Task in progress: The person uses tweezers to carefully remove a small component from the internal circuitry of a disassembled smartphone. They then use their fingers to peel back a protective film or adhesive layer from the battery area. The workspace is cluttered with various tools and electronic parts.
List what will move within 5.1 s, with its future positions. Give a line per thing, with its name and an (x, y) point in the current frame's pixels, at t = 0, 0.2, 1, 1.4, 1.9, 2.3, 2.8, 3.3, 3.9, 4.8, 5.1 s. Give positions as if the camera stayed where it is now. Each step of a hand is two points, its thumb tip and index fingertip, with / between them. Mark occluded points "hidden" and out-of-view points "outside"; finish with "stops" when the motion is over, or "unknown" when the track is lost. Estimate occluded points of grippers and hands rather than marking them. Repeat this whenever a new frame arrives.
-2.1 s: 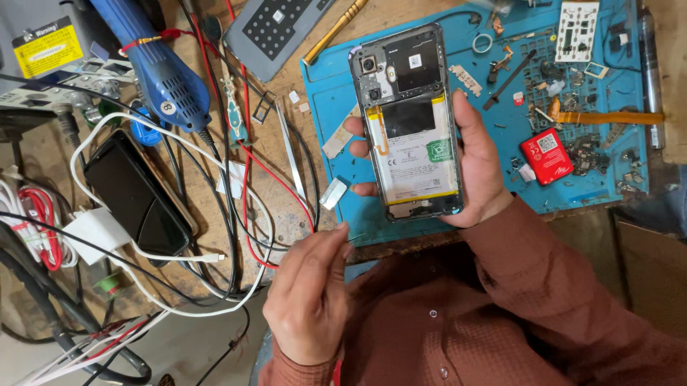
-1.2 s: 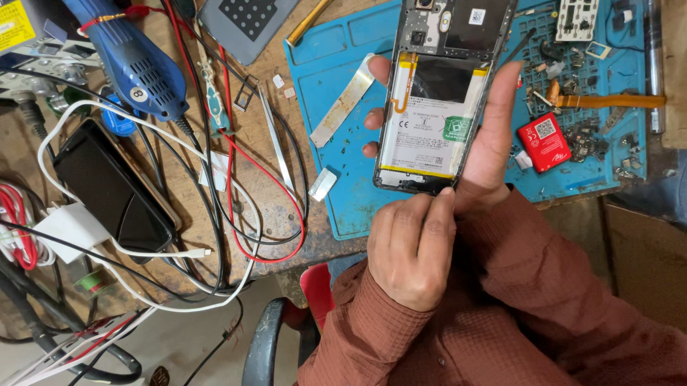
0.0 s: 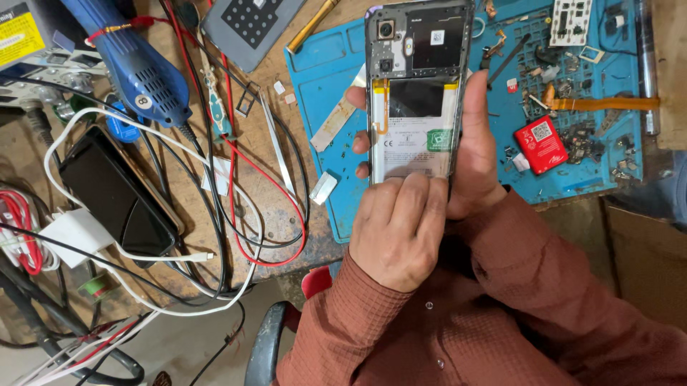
opened smartphone with exposed battery: (416, 102) (415, 98) (410, 107) (411, 103) (426, 99) (435, 92) (411, 116) (409, 178) (405, 163) stops
small thin metal blade: hidden hidden hidden (477, 269) (394, 263) hidden hidden hidden (386, 116) hidden hidden
left hand: (433, 208)/(440, 167) (432, 208)/(439, 168) (429, 179)/(429, 160) (457, 262)/(459, 257) (383, 263)/(380, 262) (356, 208)/(354, 186) (305, 148)/(315, 140) (320, 116)/(317, 104) (375, 130)/(371, 111) (389, 133)/(382, 111) (388, 126)/(381, 104)
right hand: (498, 64)/(380, 72) (490, 72)/(379, 76) (486, 70)/(382, 75) (488, 69)/(380, 79) (505, 61)/(388, 62) (519, 65)/(404, 59) (553, 72)/(426, 52) (437, 120)/(361, 137) (435, 105)/(384, 121) (429, 111)/(384, 126) (429, 109)/(385, 121)

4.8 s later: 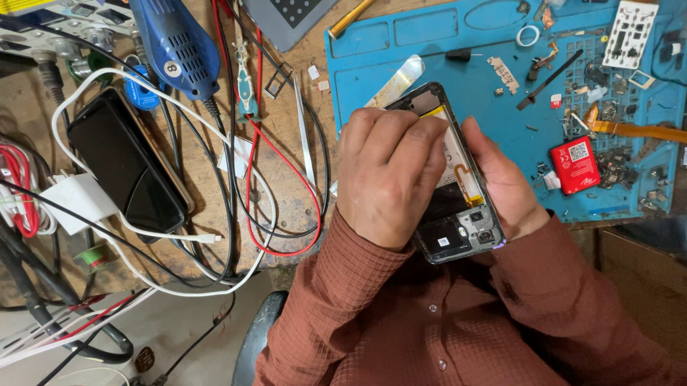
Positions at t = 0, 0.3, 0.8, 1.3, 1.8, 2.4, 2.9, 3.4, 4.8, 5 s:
left hand: (439, 142)/(440, 119) (438, 134)/(439, 111) (437, 136)/(442, 113) (439, 133)/(444, 107) (445, 145)/(453, 119) (445, 160)/(455, 133) (450, 163)/(457, 137) (450, 151)/(458, 125) (451, 156)/(462, 133) (453, 160)/(462, 135)

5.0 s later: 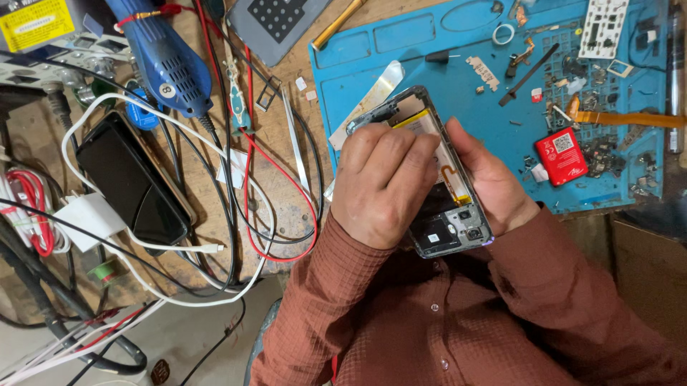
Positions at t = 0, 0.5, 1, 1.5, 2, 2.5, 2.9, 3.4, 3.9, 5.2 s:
left hand: (432, 159)/(434, 135) (421, 147)/(426, 121) (424, 147)/(428, 118) (435, 169)/(445, 142) (436, 167)/(444, 140) (439, 174)/(450, 149) (439, 172)/(446, 146) (440, 180)/(450, 155) (441, 171)/(451, 150) (446, 190)/(453, 165)

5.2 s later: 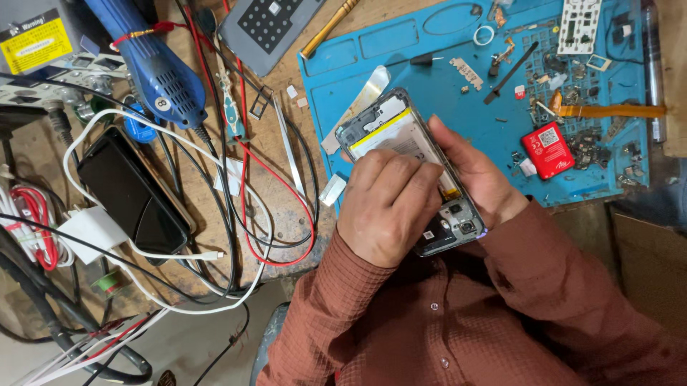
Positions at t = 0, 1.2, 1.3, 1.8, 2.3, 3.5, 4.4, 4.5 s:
left hand: (433, 188)/(437, 163) (433, 180)/(438, 154) (438, 191)/(442, 162) (439, 181)/(442, 156) (438, 190)/(445, 162) (440, 185)/(447, 163) (446, 195)/(454, 169) (448, 194)/(455, 170)

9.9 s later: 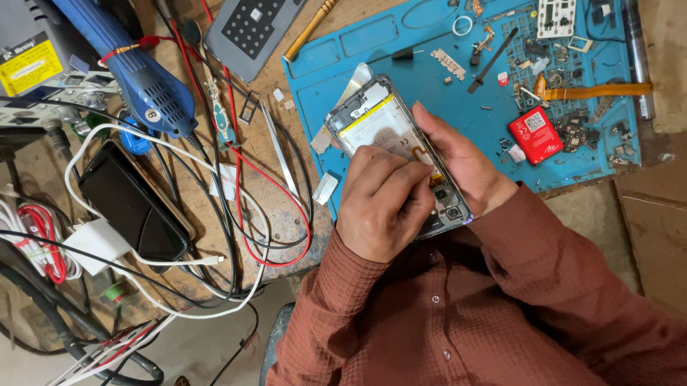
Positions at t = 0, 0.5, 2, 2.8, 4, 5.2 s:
opened smartphone with exposed battery: (399, 159) (398, 158) (410, 160) (408, 143) (413, 150) (401, 161)
left hand: (422, 183)/(425, 164) (426, 188)/(428, 169) (308, 227)/(303, 204) (355, 209)/(365, 158) (334, 170)/(303, 145) (326, 116)/(304, 92)
right hand: (422, 104)/(371, 125) (420, 105)/(371, 124) (447, 93)/(362, 104) (449, 85)/(373, 98) (453, 94)/(372, 108) (438, 114)/(372, 129)

